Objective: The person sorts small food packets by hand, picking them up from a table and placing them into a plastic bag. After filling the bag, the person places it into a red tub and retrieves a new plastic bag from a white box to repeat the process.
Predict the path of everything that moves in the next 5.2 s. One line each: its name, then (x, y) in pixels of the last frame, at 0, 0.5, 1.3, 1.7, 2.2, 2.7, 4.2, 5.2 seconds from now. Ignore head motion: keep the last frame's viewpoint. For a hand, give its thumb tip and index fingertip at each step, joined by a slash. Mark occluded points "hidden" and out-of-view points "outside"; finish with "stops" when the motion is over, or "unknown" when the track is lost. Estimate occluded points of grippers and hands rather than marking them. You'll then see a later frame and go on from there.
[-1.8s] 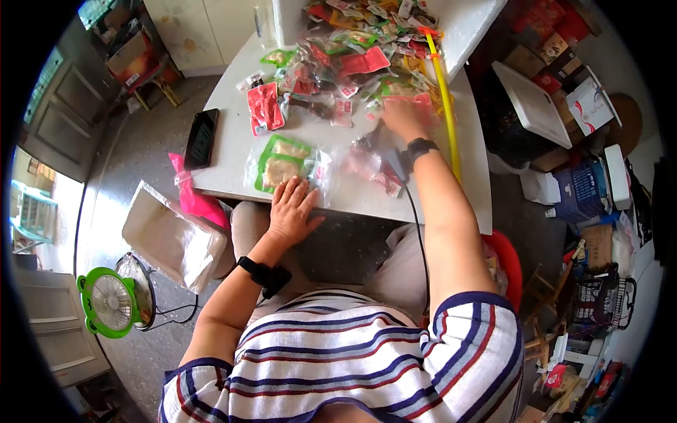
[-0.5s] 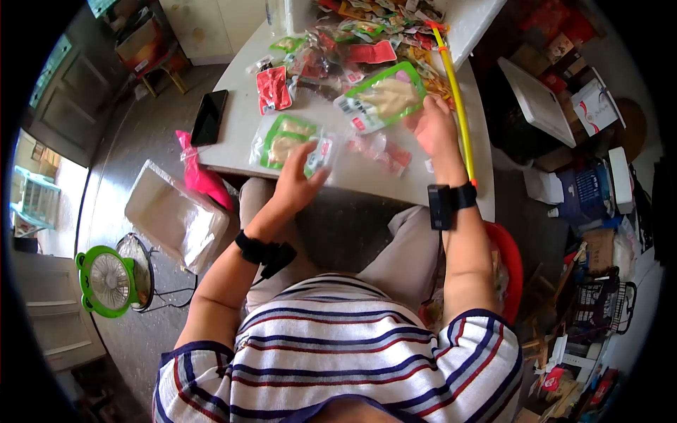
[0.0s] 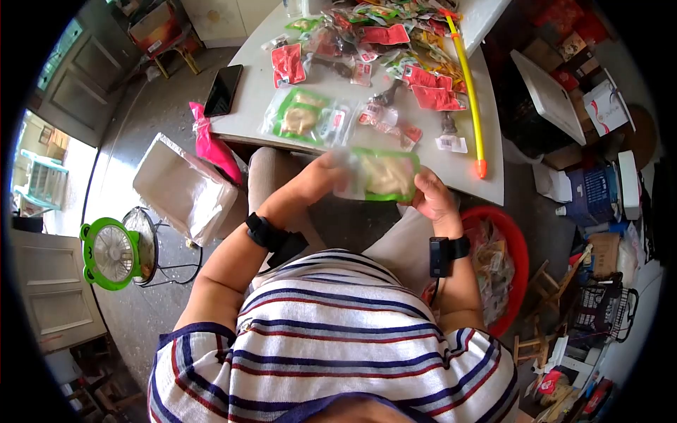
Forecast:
green food packet: (378, 174) (390, 173) (389, 140) (378, 142) (324, 127) (321, 119) hidden hidden
clear plastic bag with green packets: (307, 116) (307, 116) (306, 117) (307, 119) (314, 122) (316, 124) (481, 231) (510, 309)
left hand: (350, 176)/(358, 166) (348, 174)/(362, 167) (345, 138)/(339, 135) (344, 149)/(340, 148) (343, 157)/(342, 155) (338, 176)/(341, 155) (319, 192)/(324, 189) (313, 204)/(316, 199)
right hand: (417, 173)/(404, 167) (430, 174)/(420, 165) (412, 153)/(413, 146) (398, 149)/(398, 143) (353, 146)/(349, 144) (364, 143)/(359, 141) (503, 236)/(500, 231) (510, 329)/(513, 328)

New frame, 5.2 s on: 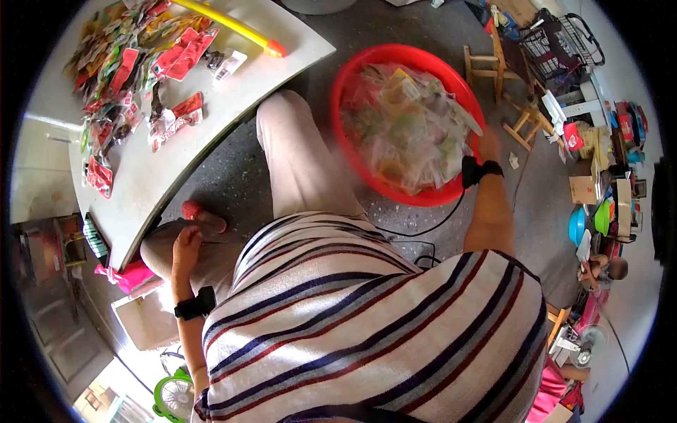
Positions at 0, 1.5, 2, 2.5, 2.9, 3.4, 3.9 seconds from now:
clear plastic bag: hidden (175, 306) (146, 317) (149, 219) (153, 207) (155, 208) (158, 225)
left hand: (198, 235)/(197, 229) (173, 313)/(177, 313) (133, 332)/(138, 330) (135, 223)/(141, 222) (146, 211)/(130, 209) (141, 208)/(150, 204) (124, 232)/(121, 226)
right hand: (480, 135)/(484, 130) (265, 109)/(266, 102) (203, 146)/(202, 143) (139, 208)/(143, 208) (143, 188)/(146, 193) (140, 189)/(145, 195) (131, 193)/(135, 198)

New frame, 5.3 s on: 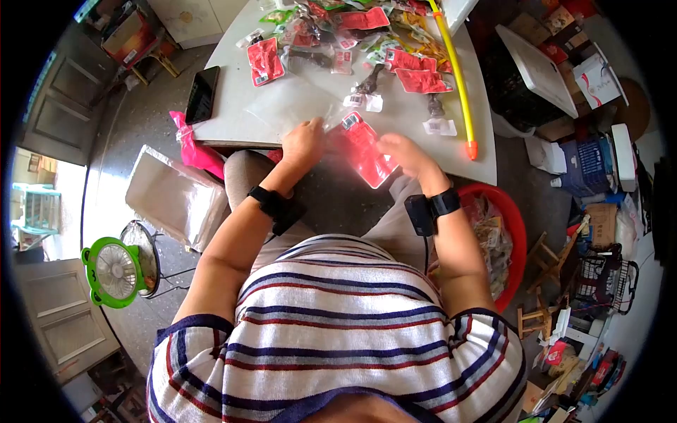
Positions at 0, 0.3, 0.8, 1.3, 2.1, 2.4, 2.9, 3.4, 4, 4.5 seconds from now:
clear plastic bag: (294, 106) (295, 107) (293, 109) (291, 109) (308, 102) (306, 103) (301, 105) (298, 105) (297, 106) (299, 111)
red food packet: (365, 149) (363, 145) (343, 147) (333, 138) (322, 115) (320, 114) (313, 113) (306, 112) stops
red food packet: (423, 81) (423, 81) (423, 81) (423, 81) (423, 81) (423, 81) (423, 81) (423, 81) (424, 83) (351, 124)
left hand: (320, 130)/(320, 124) (322, 136)/(325, 126) (315, 137)/(318, 121) (313, 140)/(320, 130) (311, 139)/(316, 127) (310, 140)/(316, 128) (302, 140)/(305, 128) (303, 142)/(303, 136) (309, 141)/(306, 135) (359, 150)/(355, 127)
right hand: (377, 145)/(373, 151) (376, 137)/(372, 140) (352, 139)/(348, 140) (343, 127)/(340, 129) (348, 118)/(349, 112) (340, 118)/(339, 112) (339, 111)/(334, 109) (362, 93)/(364, 88) (417, 85)/(416, 82) (363, 127)/(360, 120)

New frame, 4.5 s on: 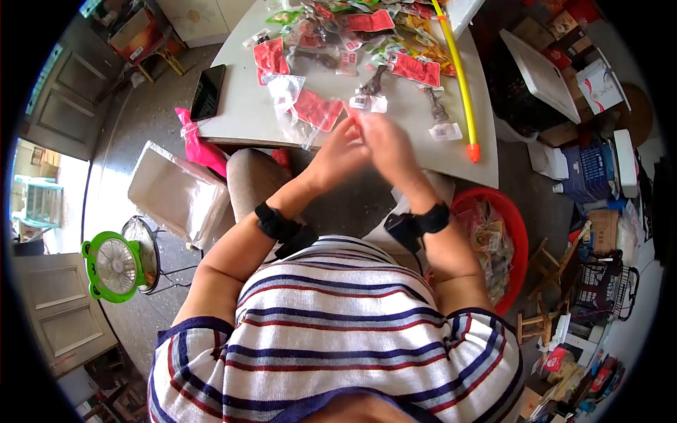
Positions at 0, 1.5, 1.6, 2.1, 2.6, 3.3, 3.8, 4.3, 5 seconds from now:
clear plastic bag: (304, 109) (293, 112) (287, 112) (276, 111) (282, 114) (285, 113) (286, 109) (279, 110) (277, 116)
red food packet: (354, 123) (342, 141) (341, 137) (325, 125) (295, 119) (276, 115) (272, 112) (272, 112) hidden
red food packet: (416, 70) (416, 70) (416, 70) (416, 70) (416, 70) (416, 70) (414, 68) (408, 65) (349, 139)
left hand: (362, 149)/(359, 126) (262, 99)/(246, 93) (248, 101)/(231, 100) (306, 137)/(298, 135) (310, 142)/(305, 142) (310, 144)/(306, 132) (308, 144)/(306, 125) (304, 138)/(302, 131) (302, 133)/(300, 134)
right hand: (367, 126)/(363, 120) (369, 143)/(365, 134) (369, 138)/(363, 129) (352, 127)/(347, 122) (335, 123)/(334, 122) (323, 122)/(323, 119) (437, 73)/(444, 68) (431, 62)/(433, 59) (382, 129)/(377, 125)

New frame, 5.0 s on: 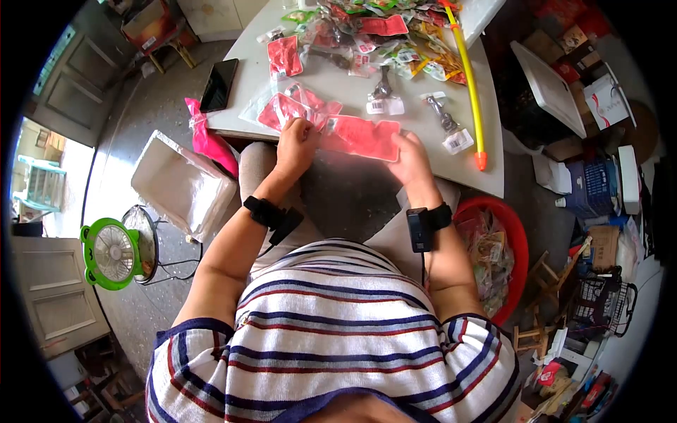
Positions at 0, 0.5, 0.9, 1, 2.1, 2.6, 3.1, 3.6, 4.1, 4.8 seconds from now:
clear plastic bag: (289, 111) (288, 108) (289, 108) (288, 107) (291, 111) (319, 97) (373, 198) (490, 229) (469, 267) (512, 283)
red food packet: (361, 137) (339, 124) (326, 120) (325, 119) (303, 109) hidden hidden hidden hidden hidden
left hand: (313, 130)/(311, 131) (315, 135)/(314, 130) (313, 139)/(313, 131) (313, 139)/(313, 131) (293, 149)/(293, 146) (276, 67)/(281, 64) (362, 161)/(370, 156) (357, 201)/(360, 200) (324, 202)/(328, 199) (363, 203)/(366, 199)
right hand: (393, 131)/(388, 127) (363, 125)/(356, 121) (339, 127)/(335, 120) (338, 126)/(334, 120) (342, 107)/(339, 105) (383, 62)/(380, 66) (391, 192)/(397, 173) (514, 235)/(512, 236) (489, 276)/(489, 276) (506, 291)/(508, 290)

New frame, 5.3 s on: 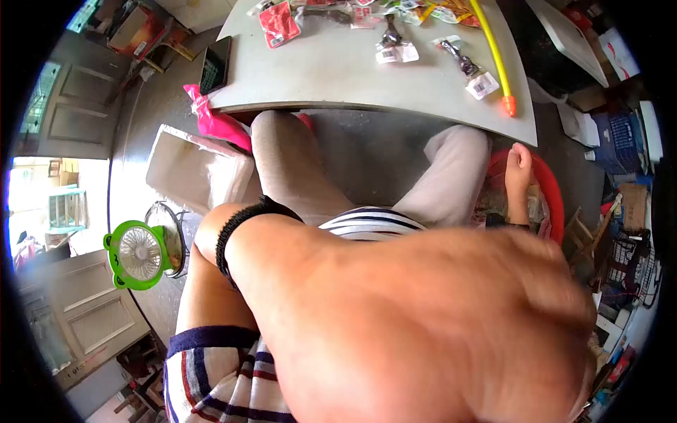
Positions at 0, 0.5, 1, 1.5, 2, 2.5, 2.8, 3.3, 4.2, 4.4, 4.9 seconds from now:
clear plastic bag: hidden hidden hidden (222, 177) (180, 168) (286, 70) (302, 74) (302, 56) (308, 59) (308, 60) (313, 65)
clear packet of dark meat: (392, 39) (392, 39) (392, 39) (392, 39) (392, 39) (392, 39) (392, 39) (389, 36) (385, 70) (388, 71) (403, 88)
left hand: (443, 410)/(471, 392) outside (243, 131)/(252, 139) (219, 191)/(219, 194) (157, 180)/(161, 178) (308, 81)/(306, 82) (323, 80)/(325, 72) (324, 78)/(324, 70) (339, 83)/(332, 84) (335, 84)/(334, 83) (345, 81)/(343, 76)
right hand: (512, 151)/(513, 145) (489, 134)/(491, 128) (454, 122)/(455, 114) (452, 120)/(452, 112) (442, 108)/(441, 97) (341, 75)/(346, 68) (348, 71)/(348, 64) (385, 44)/(390, 34) (412, 57)/(424, 51) (414, 62)/(414, 59) (432, 87)/(431, 77)

